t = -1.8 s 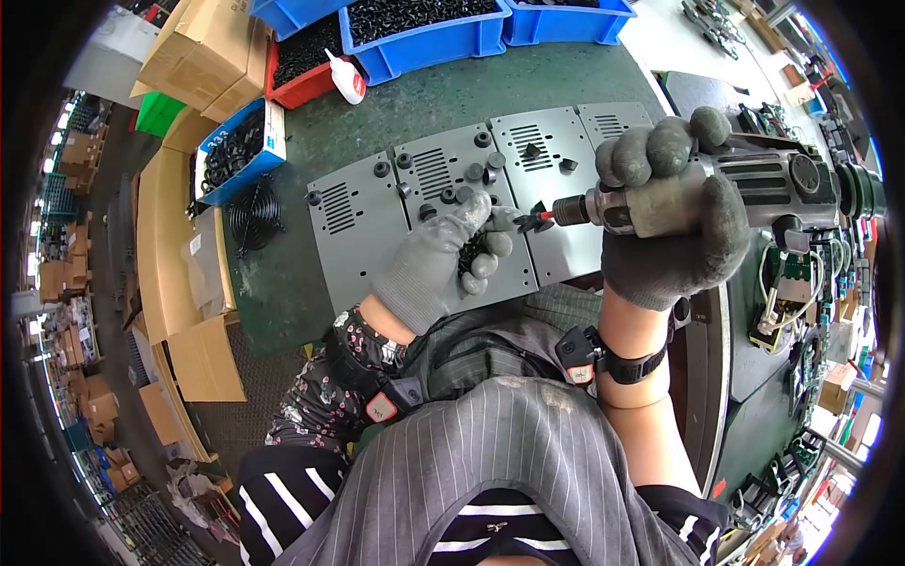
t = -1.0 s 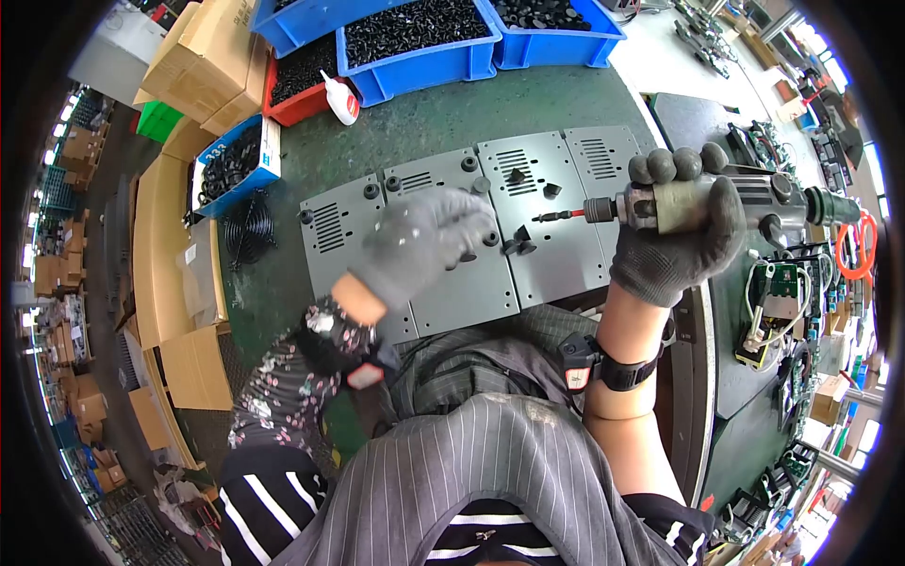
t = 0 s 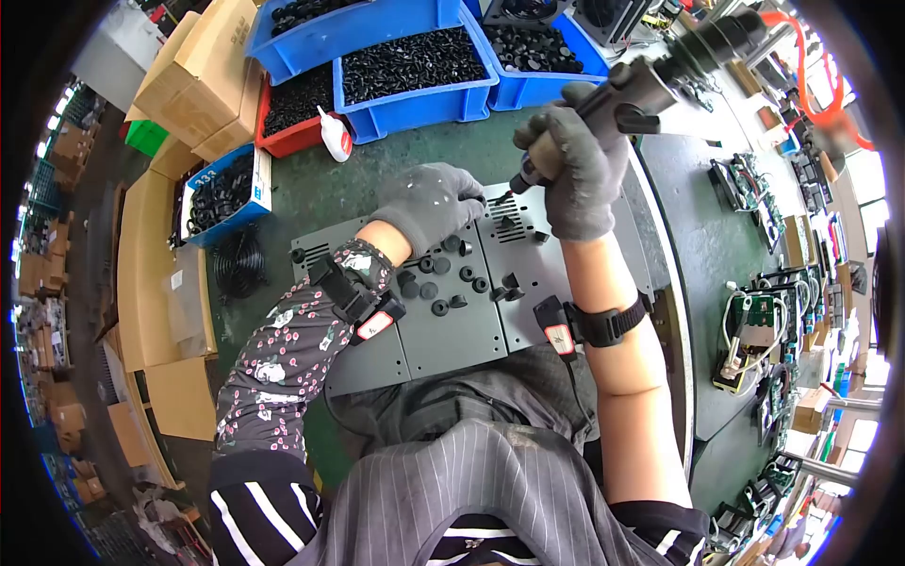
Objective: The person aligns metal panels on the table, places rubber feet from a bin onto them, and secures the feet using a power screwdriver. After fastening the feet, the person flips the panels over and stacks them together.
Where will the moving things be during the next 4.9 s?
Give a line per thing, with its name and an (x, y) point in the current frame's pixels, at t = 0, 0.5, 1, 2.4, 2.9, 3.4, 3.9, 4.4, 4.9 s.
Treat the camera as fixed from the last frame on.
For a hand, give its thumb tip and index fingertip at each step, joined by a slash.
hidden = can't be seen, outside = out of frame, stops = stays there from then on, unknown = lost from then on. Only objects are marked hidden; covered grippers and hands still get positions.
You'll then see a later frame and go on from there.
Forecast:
power screwdriver: (622, 108) (510, 80) (668, 118) (705, 313) (711, 233) (697, 181) (658, 106) (597, 84) (736, 189)
black rubber foot: (506, 224) (506, 224) (506, 224) (506, 224) (514, 217) (523, 204) (530, 200) (537, 196) (544, 192)
left hand: (475, 208)/(474, 194) (482, 204)/(473, 191) (472, 205)/(462, 181) (524, 296)/(553, 301) (503, 224)/(515, 206) (517, 203)/(515, 189) (541, 196)/(538, 186) (540, 195)/(536, 185) (518, 143)/(531, 150)
right hand: (549, 110)/(554, 91) (461, 121)/(469, 99) (598, 117)/(598, 76) (714, 327)/(711, 256) (713, 227)/(699, 188) (682, 170)/(670, 141) (607, 105)/(612, 93) (554, 108)/(562, 94) (703, 182)/(700, 140)

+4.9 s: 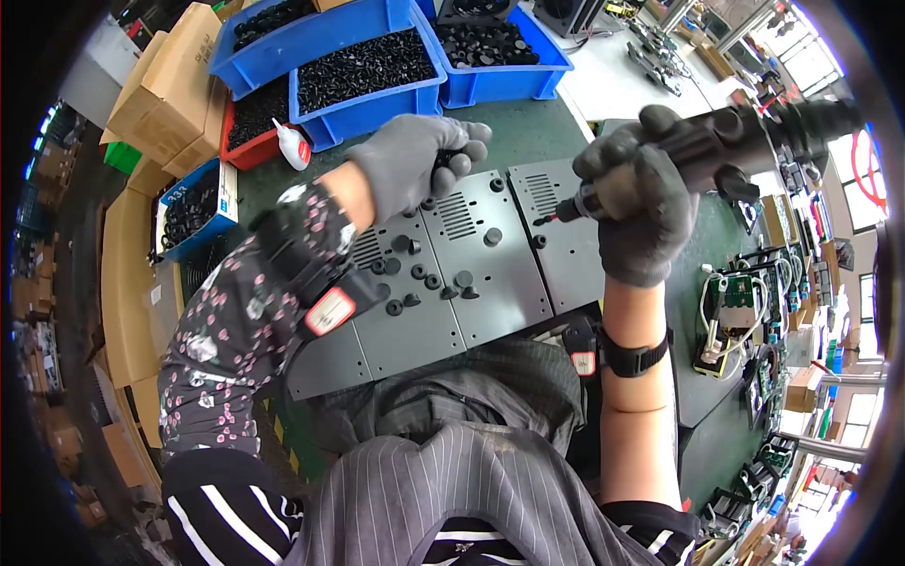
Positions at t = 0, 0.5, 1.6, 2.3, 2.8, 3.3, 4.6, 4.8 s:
power screwdriver: (686, 158) (651, 273) (680, 284) (699, 180) (597, 77) (561, 68) (714, 314) (708, 324)
handful of black screws: (444, 160) (423, 308) (480, 323) hidden hidden hidden (468, 323) (475, 329)
black rubber foot: (539, 242) (539, 242) (539, 242) (521, 171) hidden hidden (517, 183) (517, 183)
left hand: (461, 137)/(476, 143) (435, 269)/(458, 260) (504, 297)/(518, 295) (520, 178)/(512, 169) (525, 185)/(511, 174) (520, 183)/(507, 175) (483, 284)/(511, 284) (493, 290)/(523, 289)
right hand: (645, 154)/(642, 112) (660, 278)/(645, 197) (712, 279)/(690, 228) (684, 169)/(675, 147) (553, 94)/(562, 82) (525, 101)/(534, 87) (705, 316)/(709, 227) (698, 333)/(708, 245)

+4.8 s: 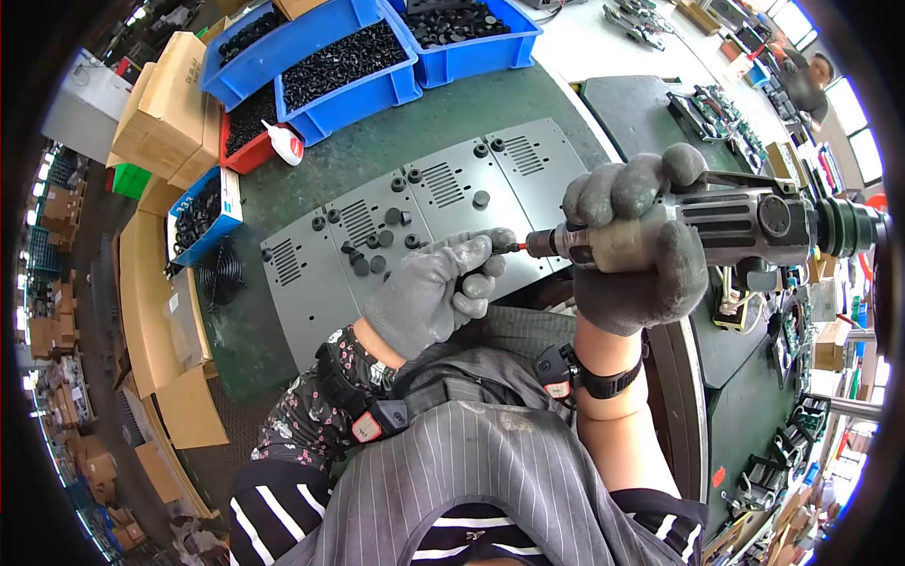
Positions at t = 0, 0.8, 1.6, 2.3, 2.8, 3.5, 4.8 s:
power screwdriver: (693, 232) (689, 213) (688, 105) (587, 38) (682, 61) (657, 248) (684, 264)
handful of black screws: (461, 283) hidden hidden hidden hidden (441, 315) hidden
left hand: (474, 242)/(506, 239) (486, 192)/(472, 181) (549, 126)/(546, 118) (555, 132)/(548, 126) (540, 122)/(539, 118) (459, 269)/(482, 264) (475, 258)/(475, 243)
right hand: (681, 240)/(675, 149) (702, 205)/(682, 166) (673, 90)/(668, 78) (552, 51)/(562, 45) (636, 55)/(636, 36) (677, 258)/(653, 169) (700, 263)/(689, 203)

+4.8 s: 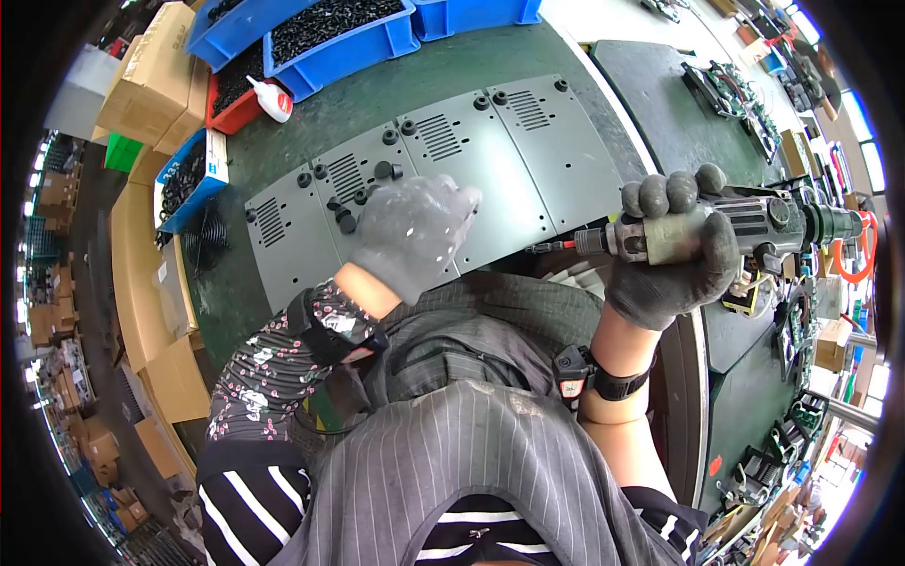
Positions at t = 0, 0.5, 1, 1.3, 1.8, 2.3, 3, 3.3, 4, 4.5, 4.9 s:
power screwdriver: (707, 232) (746, 249) (768, 187) (743, 146) (749, 143) (728, 217) (695, 233) (708, 247) (705, 236) (720, 234) (722, 233)
black rubber foot: hidden hidden (457, 190) (457, 190) (457, 190) (457, 190) (457, 190) (457, 190) (457, 190) (494, 200) (526, 210)
left hand: (472, 215)/(472, 198) (539, 195)/(533, 180) (629, 206)/(624, 192) (631, 203)/(623, 193) (616, 176)/(613, 170) (506, 205)/(531, 217) (491, 231)/(521, 230) (502, 235)/(535, 229) (467, 202)/(460, 182) (533, 206)/(524, 189) (559, 266)/(555, 255)
right hand: (726, 232)/(714, 165) (756, 242)/(748, 194) (742, 169)/(745, 147) (695, 140)/(702, 123) (701, 137)/(710, 111) (742, 218)/(729, 130) (704, 255)/(697, 145) (719, 271)/(714, 171) (734, 232)/(713, 182) (748, 229)/(729, 175) (752, 232)/(735, 175)

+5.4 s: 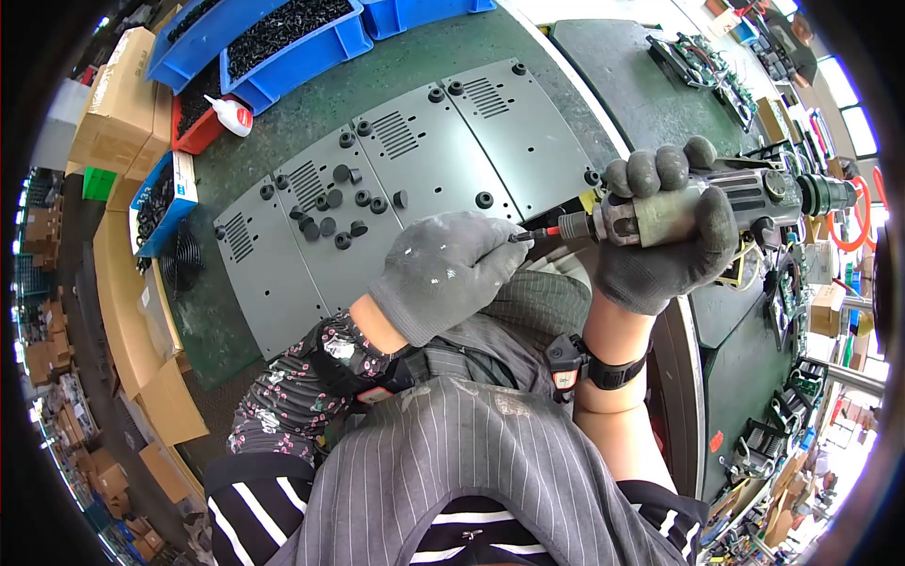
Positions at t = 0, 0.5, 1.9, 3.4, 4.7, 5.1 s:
power screwdriver: (700, 212) (684, 209) (689, 207) (670, 161) (709, 207) (627, 184)
handful of black screws: hidden hidden hidden hidden (417, 238) (408, 273)
black rubber foot: (484, 200) (484, 200) (484, 200) (529, 205) stops
left hand: (518, 251)/(515, 238) (504, 250)/(509, 233) (475, 232)/(473, 200) (531, 213)/(532, 196) (433, 198)/(464, 198) (416, 225)/(444, 217)
right hand: (725, 208)/(706, 141) (713, 200)/(688, 146) (714, 198)/(690, 152) (627, 149)/(638, 111) (718, 197)/(704, 124) (656, 187)/(615, 83)

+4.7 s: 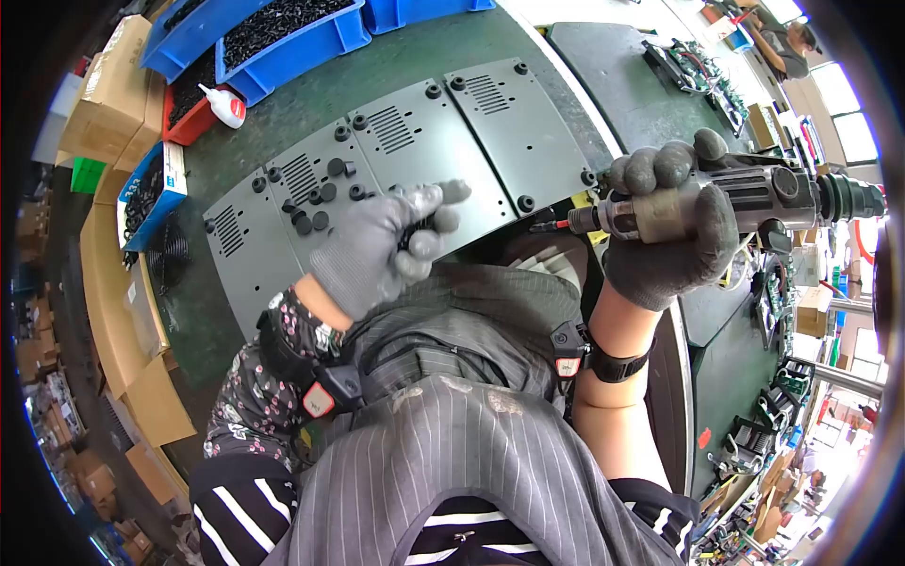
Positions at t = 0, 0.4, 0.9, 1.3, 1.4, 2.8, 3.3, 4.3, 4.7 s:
power screwdriver: (707, 208) (634, 183) (605, 186) (621, 217) (623, 218) (675, 169) (613, 133) (673, 143) (686, 177)
handful of black screws: (414, 233) (404, 268) (400, 274) hidden hidden hidden hidden hidden hidden
black rubber foot: (395, 192) (395, 192) (395, 192) (395, 192) (395, 192) (504, 216) hidden hidden hidden
left hand: (432, 194)/(463, 194) (414, 220)/(442, 212) (413, 225)/(441, 220) (433, 233)/(462, 229) (434, 233)/(463, 229) (497, 225)/(499, 208) (504, 220)/(498, 200) (419, 186)/(445, 181) (427, 211)/(459, 202)
right hand: (716, 199)/(704, 129) (663, 187)/(625, 87) (621, 184)/(597, 81) (633, 241)/(627, 116) (638, 244)/(629, 118) (669, 160)/(654, 112) (527, 154)/(545, 108) (617, 156)/(607, 100) (616, 164)/(637, 108)

